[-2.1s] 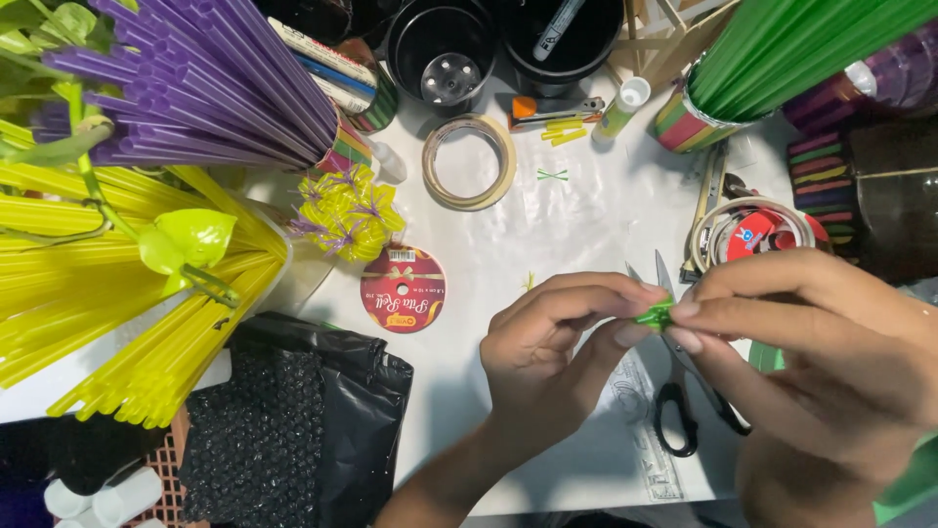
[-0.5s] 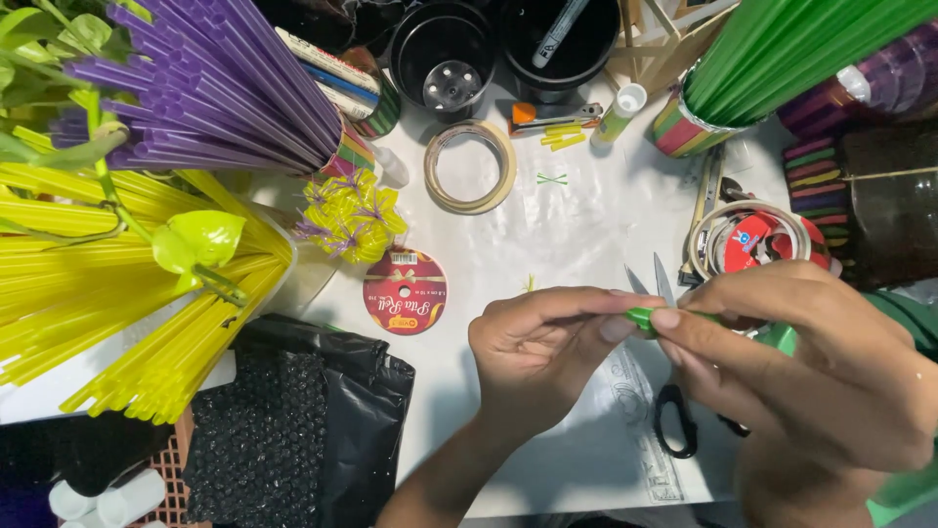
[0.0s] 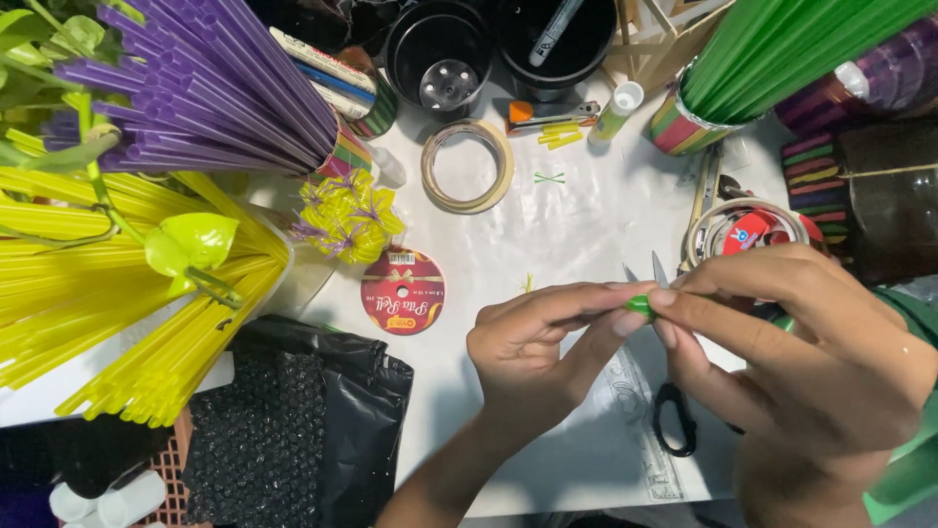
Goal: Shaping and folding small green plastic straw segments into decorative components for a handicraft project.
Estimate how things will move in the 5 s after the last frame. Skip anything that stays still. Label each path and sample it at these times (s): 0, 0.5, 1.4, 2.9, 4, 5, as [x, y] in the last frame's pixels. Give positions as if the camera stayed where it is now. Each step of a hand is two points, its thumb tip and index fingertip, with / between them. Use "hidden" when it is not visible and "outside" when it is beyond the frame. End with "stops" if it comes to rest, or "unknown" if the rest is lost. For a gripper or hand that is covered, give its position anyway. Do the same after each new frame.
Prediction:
green plastic straw segment: [638, 304] [634, 299] [637, 293] [634, 271] [628, 272] [624, 257]
green plastic straw segment: hidden hidden [656, 289] [677, 270] hidden [669, 270]
left hand: [635, 319]/[629, 297] [622, 305]/[619, 281] [626, 306]/[617, 276] [620, 293]/[614, 270] [611, 290]/[613, 264] [607, 284]/[603, 255]
right hand: [678, 329]/[659, 297] [665, 290]/[658, 299] [650, 271]/[663, 274] [644, 268]/[665, 251] [641, 251]/[649, 260] [632, 257]/[641, 255]

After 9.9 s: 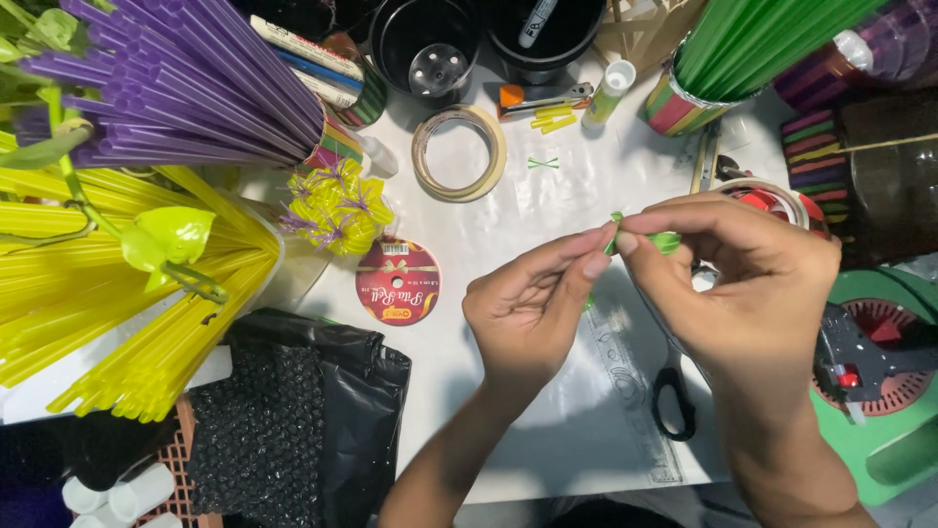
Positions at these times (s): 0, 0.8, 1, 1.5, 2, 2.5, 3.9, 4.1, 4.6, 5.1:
green plastic straw segment: [613, 235] [471, 247] [513, 253] [526, 263] [578, 272] [609, 265] [620, 252] [619, 254] [614, 247] [614, 245]
green plastic straw segment: [663, 242] [561, 328] [545, 341] [559, 344] stops
green plastic straw segment: hidden [580, 303] [580, 303] [576, 306] [598, 279] [619, 272] hidden hidden hidden hidden
left hand: [601, 263]/[599, 233] [437, 225]/[452, 205] [487, 228]/[501, 205] [505, 242]/[532, 221] [556, 275]/[564, 257] [583, 288]/[569, 268] [596, 275]/[586, 253] [594, 276]/[584, 254] [590, 270]/[581, 249] [597, 273]/[586, 253]
right hand: [625, 228]/[630, 226] [542, 356]/[541, 351] [559, 346]/[533, 329] [589, 309]/[588, 294] [613, 274]/[615, 273] [624, 269]/[640, 263] [616, 243]/[651, 247] [614, 249]/[654, 251] [627, 247]/[649, 240] [635, 250]/[647, 240]

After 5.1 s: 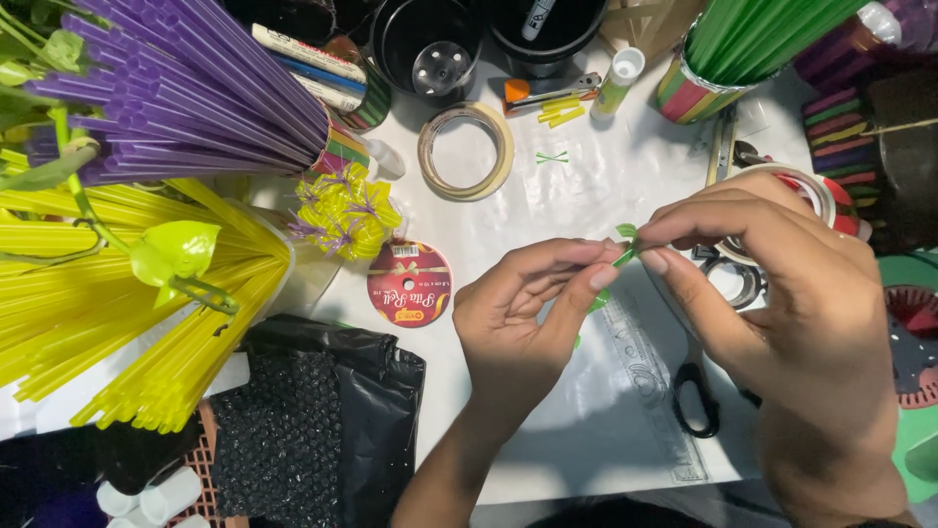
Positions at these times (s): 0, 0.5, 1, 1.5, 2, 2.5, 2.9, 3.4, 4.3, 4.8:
green plastic straw segment: hidden hidden hidden hidden hidden hidden [638, 250] [631, 259] [671, 268] [675, 256]
left hand: [609, 272]/[596, 251] [614, 280]/[601, 255] [616, 283]/[601, 263] [606, 269]/[602, 245] [594, 260]/[602, 259] [605, 278]/[603, 260] [602, 276]/[598, 262] [597, 271]/[592, 253] [599, 272]/[596, 257] [616, 283]/[620, 264]
right hand: [648, 247]/[660, 236] [645, 259]/[654, 245] [641, 272]/[655, 253] [637, 252]/[639, 235] [635, 250]/[642, 232] [621, 262]/[617, 251] [672, 243]/[666, 234] [647, 268]/[653, 259] [648, 254]/[663, 245] [647, 233]/[669, 225]

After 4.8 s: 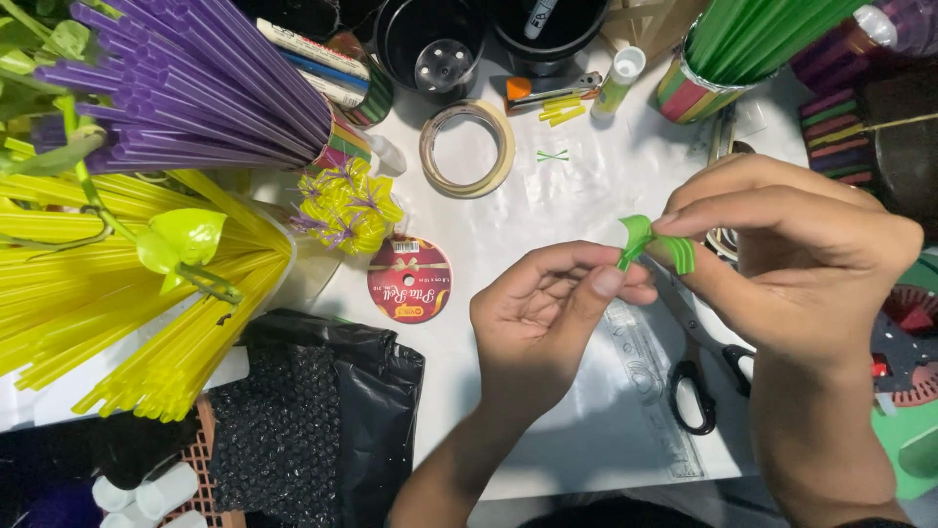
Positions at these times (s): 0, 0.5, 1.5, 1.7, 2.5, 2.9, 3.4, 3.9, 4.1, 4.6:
green plastic straw segment: [635, 236] [629, 236] [616, 229] [614, 226] [610, 224] [616, 225] [612, 218] [611, 216] stops
green plastic straw segment: [674, 251] [664, 252] [646, 243] [648, 243] [644, 244] [652, 239] [649, 235] [648, 233] [646, 230] [640, 234]
left hand: [616, 277]/[619, 259] [614, 278]/[618, 260] [608, 270]/[609, 248] [602, 265]/[605, 244] [598, 266]/[603, 242] [600, 261]/[606, 239] [601, 260]/[602, 238] [597, 258]/[600, 235] [598, 257]/[597, 233] [589, 252]/[595, 228]
right hand: [647, 228]/[669, 221] [633, 232]/[665, 224] [614, 229]/[638, 223] [625, 225]/[633, 221] [614, 225]/[643, 221] [617, 225]/[645, 222] [614, 223]/[641, 219] [610, 221]/[640, 212] [609, 217]/[638, 213] [608, 220]/[626, 212]

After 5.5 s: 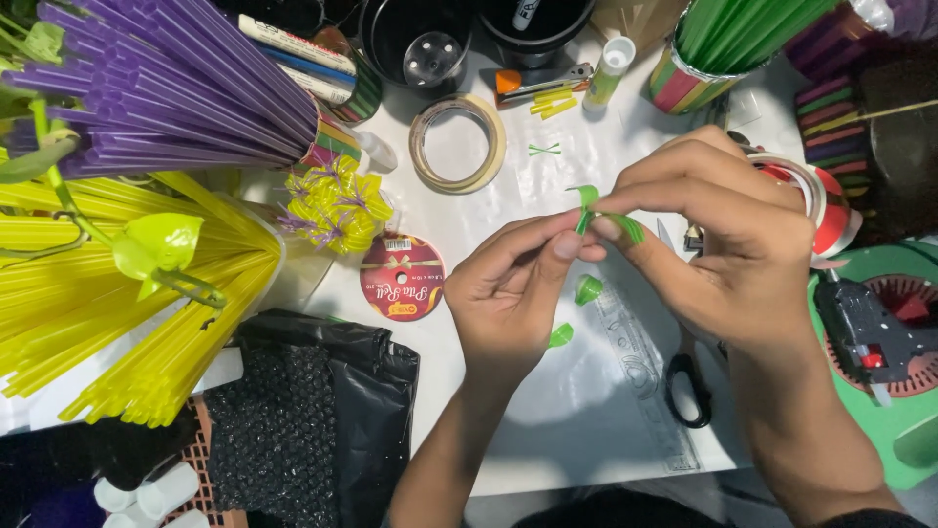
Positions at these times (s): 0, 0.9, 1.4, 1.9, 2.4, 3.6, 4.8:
green plastic straw segment: [586, 202] [595, 212] [593, 206] [596, 209] [602, 231] [631, 293] [629, 297]
green plastic straw segment: [626, 226] [632, 216] [624, 234] [628, 244] [640, 268] [668, 331] [658, 341]
left hand: [575, 244]/[578, 218] [580, 248]/[585, 227] [576, 251]/[578, 229] [584, 256]/[586, 233] [587, 266]/[587, 248] [611, 312]/[602, 289] [610, 309]/[601, 294]
right hand: [594, 216]/[604, 208] [617, 200]/[617, 193] [607, 217]/[610, 208] [614, 232]/[609, 222] [634, 246]/[616, 244] [651, 304]/[652, 294] [625, 300]/[665, 311]

